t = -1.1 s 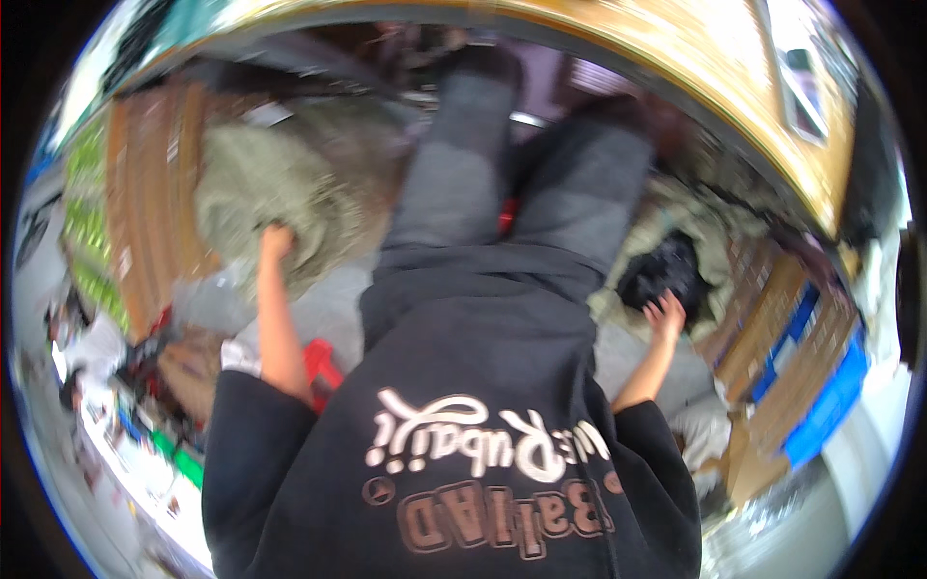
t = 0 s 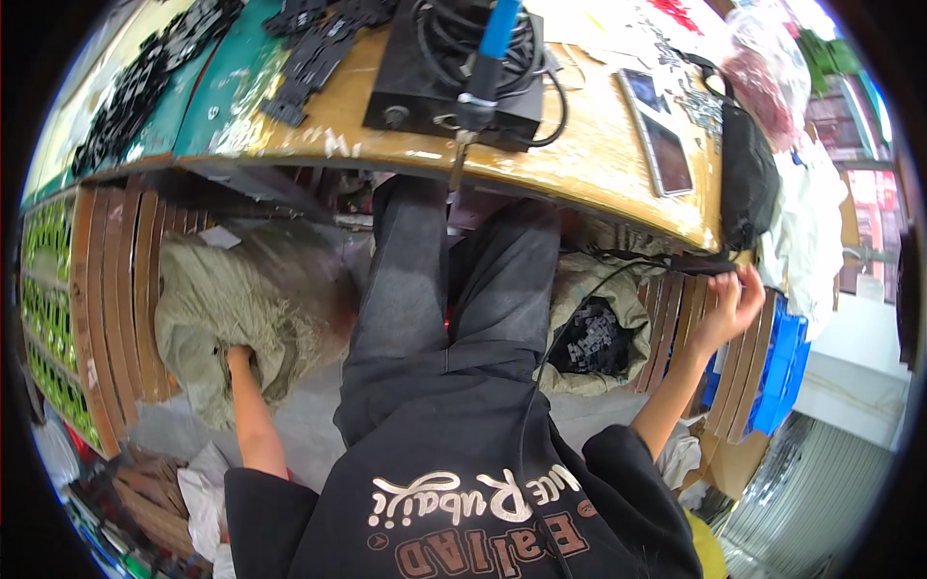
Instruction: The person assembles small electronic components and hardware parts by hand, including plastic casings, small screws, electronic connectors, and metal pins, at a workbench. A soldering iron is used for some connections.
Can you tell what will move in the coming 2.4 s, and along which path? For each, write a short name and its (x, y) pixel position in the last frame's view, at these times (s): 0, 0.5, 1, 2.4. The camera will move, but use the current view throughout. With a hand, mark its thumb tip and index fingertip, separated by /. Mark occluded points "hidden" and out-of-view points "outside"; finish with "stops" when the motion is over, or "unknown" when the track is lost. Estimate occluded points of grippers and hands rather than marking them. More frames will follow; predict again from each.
black plastic casing: hidden hidden (218, 346) (492, 347)
left hand: (235, 353)/(247, 347) (245, 351)/(235, 347) (186, 344)/(188, 325) (473, 339)/(464, 299)
right hand: (732, 272)/(744, 264) (696, 144)/(703, 135) (694, 148)/(693, 143) (510, 322)/(518, 309)

